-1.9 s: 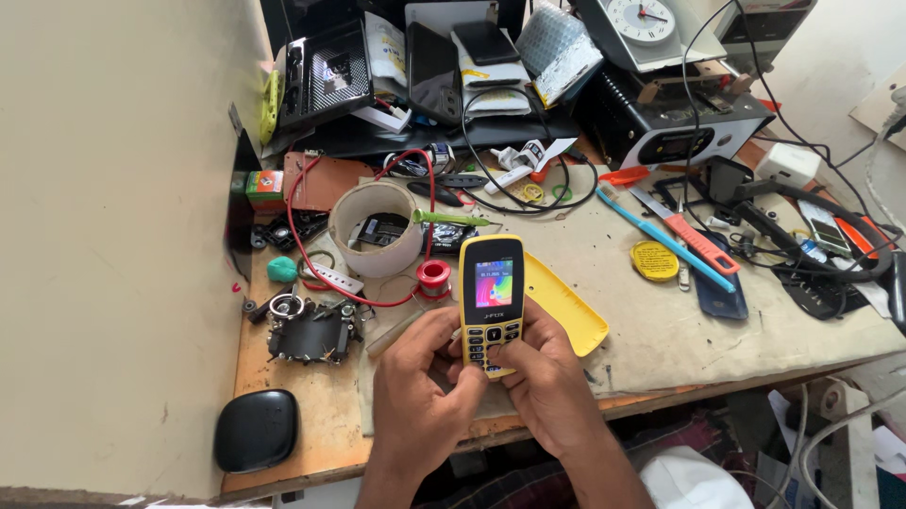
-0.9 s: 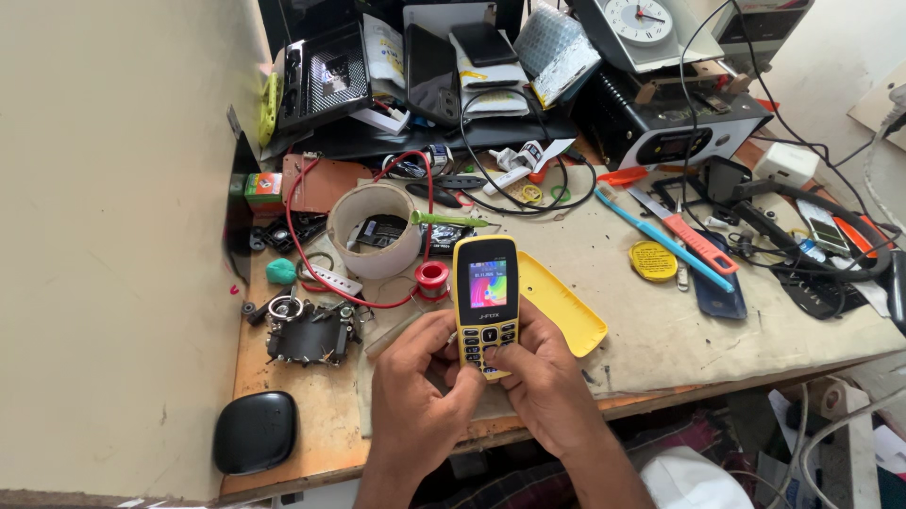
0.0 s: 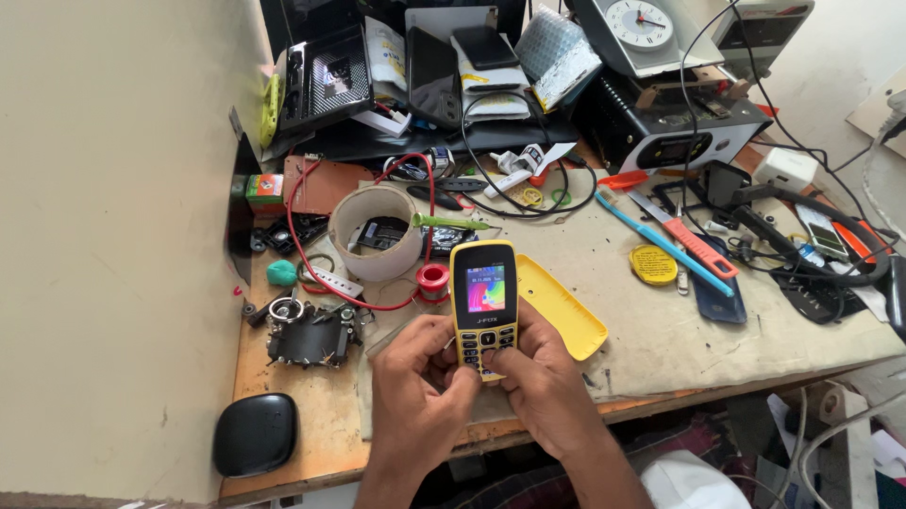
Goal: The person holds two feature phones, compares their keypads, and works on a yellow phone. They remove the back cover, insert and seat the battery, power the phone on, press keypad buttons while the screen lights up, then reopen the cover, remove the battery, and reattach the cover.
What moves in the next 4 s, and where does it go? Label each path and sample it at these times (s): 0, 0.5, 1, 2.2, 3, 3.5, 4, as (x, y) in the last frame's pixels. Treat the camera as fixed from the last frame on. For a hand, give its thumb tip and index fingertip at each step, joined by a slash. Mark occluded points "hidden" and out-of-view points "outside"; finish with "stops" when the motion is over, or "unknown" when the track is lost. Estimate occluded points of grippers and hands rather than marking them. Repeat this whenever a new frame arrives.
yellow feature phone: (486, 310) (493, 305) (490, 304) (493, 309) (493, 309) (495, 308) (511, 313)
left hand: (470, 368)/(480, 320) (475, 368)/(479, 317) (470, 374)/(476, 316) (479, 368)/(480, 319) (475, 373)/(480, 324) (475, 385)/(482, 315) (486, 398)/(486, 320)
right hand: (487, 352)/(477, 303) (489, 367)/(487, 294) (483, 370)/(478, 296) (489, 370)/(480, 306) (510, 362)/(486, 298) (498, 367)/(485, 285) (503, 359)/(500, 300)

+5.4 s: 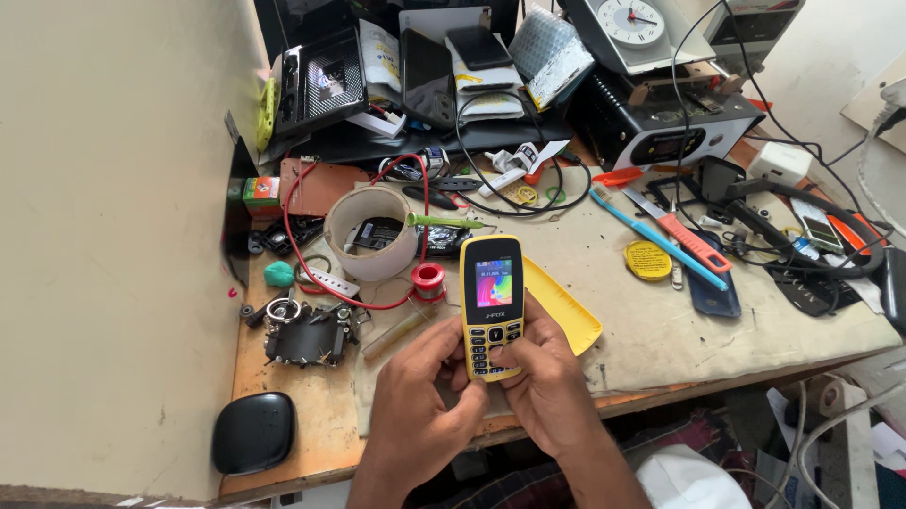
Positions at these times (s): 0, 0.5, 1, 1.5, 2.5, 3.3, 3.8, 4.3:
left hand: (475, 385)/(484, 319) (472, 375)/(475, 313) (475, 358)/(479, 330) (468, 359)/(481, 338) (477, 356)/(487, 332) (481, 355)/(482, 339) (479, 351)/(479, 339) (469, 360)/(480, 326)
right hand: (496, 349)/(483, 299) (506, 347)/(483, 304) (503, 350)/(480, 298) (487, 366)/(479, 291) (490, 361)/(485, 291) (492, 358)/(482, 296) (490, 353)/(481, 295) (508, 362)/(482, 285)

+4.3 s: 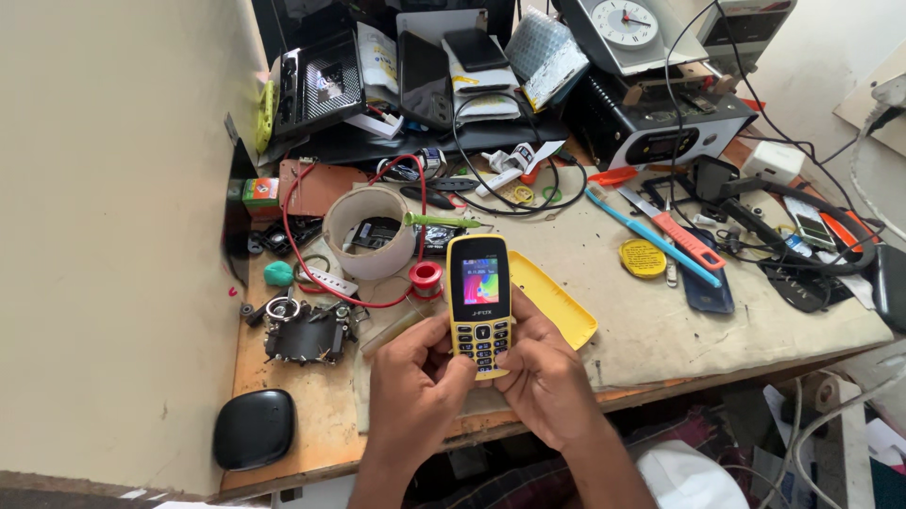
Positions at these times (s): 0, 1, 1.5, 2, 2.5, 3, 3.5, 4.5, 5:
yellow feature phone: (480, 307) (479, 308) (482, 309) (538, 277) (784, 261) outside (483, 270) (479, 290) (486, 297)
orange and white phone battery: hidden hidden hidden hidden hidden hidden (503, 295) (491, 314) (491, 320)
left hand: (467, 357)/(478, 323) (468, 357)/(481, 322) (475, 366)/(484, 326) (570, 472)/(569, 466) (666, 461)/(653, 447) outside (443, 280)/(482, 228) (447, 256)/(491, 276) (455, 254)/(492, 274)
right hand: (505, 358)/(480, 282) (492, 351)/(471, 294) (489, 361)/(485, 275) (541, 319)/(532, 264) (793, 312)/(760, 255) outside (478, 342)/(493, 230) (509, 339)/(491, 312) (518, 323)/(495, 280)

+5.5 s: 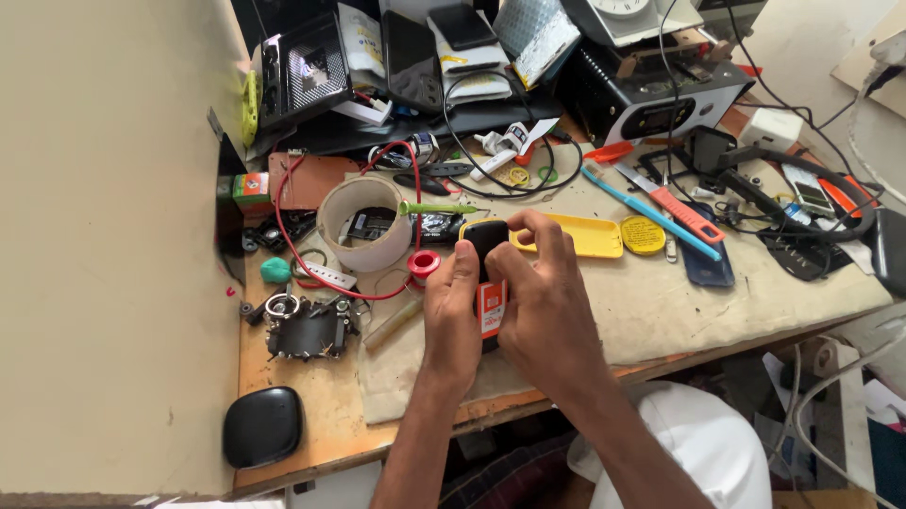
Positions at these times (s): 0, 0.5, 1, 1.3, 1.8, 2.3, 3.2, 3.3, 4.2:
yellow feature phone: (486, 284) (471, 276) (462, 274) (474, 261) (503, 235) (453, 302) (477, 351) (475, 350) (490, 354)
orange and white phone battery: (491, 307) (502, 299) (551, 266) (571, 263) (571, 263) (571, 263) (571, 263) (571, 263) (575, 272)
left hand: (458, 243)/(499, 265) (433, 238)/(492, 248) (404, 239)/(466, 215) (443, 243)/(472, 218) (504, 296)/(504, 268) (452, 321)/(440, 275) (485, 365)/(476, 336) (485, 365)/(476, 336) (495, 379)/(483, 346)
right hand: (506, 286)/(497, 268) (525, 304)/(540, 292) (549, 268)/(548, 243) (524, 299)/(501, 282) (538, 288)/(527, 261) (513, 318)/(509, 291) (514, 364)/(502, 328) (513, 363)/(503, 327) (579, 287)/(601, 253)

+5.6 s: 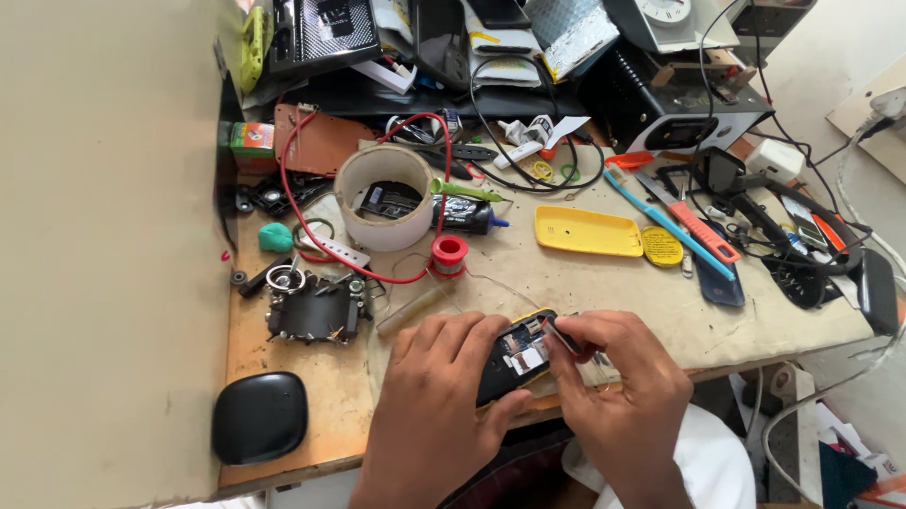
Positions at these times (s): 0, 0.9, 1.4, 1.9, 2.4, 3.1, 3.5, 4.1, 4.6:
yellow feature phone: (510, 361) (511, 359) (509, 363) (511, 366) (510, 371) (485, 354) (480, 329) (494, 334) (481, 331)
orange and white phone battery: (565, 339) (531, 343) (530, 345) (531, 345) (532, 348) (619, 317) (599, 328) (541, 341) (555, 323)
left hand: (526, 403)/(498, 321) (521, 403)/(498, 316) (506, 407)/(497, 345) (507, 407)/(492, 348) (497, 426)/(487, 359) (513, 384)/(464, 318) (505, 368)/(417, 267) (531, 375)/(479, 269) (516, 377)/(448, 248)
right hand: (551, 338)/(571, 321) (520, 365)/(546, 369) (517, 367)/(535, 360) (521, 371)/(552, 348) (510, 372)/(552, 366) (648, 304)/(625, 292) (621, 335)/(611, 285) (547, 347)/(546, 299) (565, 349)/(578, 301)

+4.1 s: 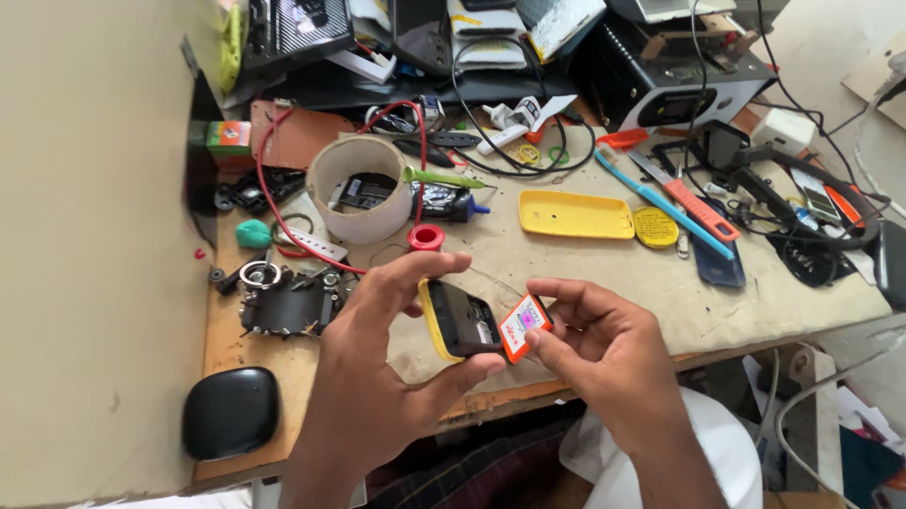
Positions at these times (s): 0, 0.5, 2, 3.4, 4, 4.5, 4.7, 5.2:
yellow feature phone: (464, 321) (456, 319) (453, 313) (506, 335) (528, 296) (512, 326) stops
orange and white phone battery: (524, 328) (537, 312) (476, 323) (535, 307) (527, 305) (522, 303) stops
left hand: (504, 362)/(446, 255) (495, 365)/(419, 235) (488, 369)/(412, 225) (518, 348)/(499, 290) (504, 312)/(503, 281) (505, 344)/(510, 287) (498, 342)/(511, 288) (498, 338)/(502, 284)
right hand: (535, 334)/(534, 285) (550, 336)/(562, 286) (494, 383)/(474, 307) (553, 311)/(558, 306) (546, 317)/(542, 282) (553, 336)/(537, 294) (552, 332)/(534, 293) (545, 327)/(535, 291)

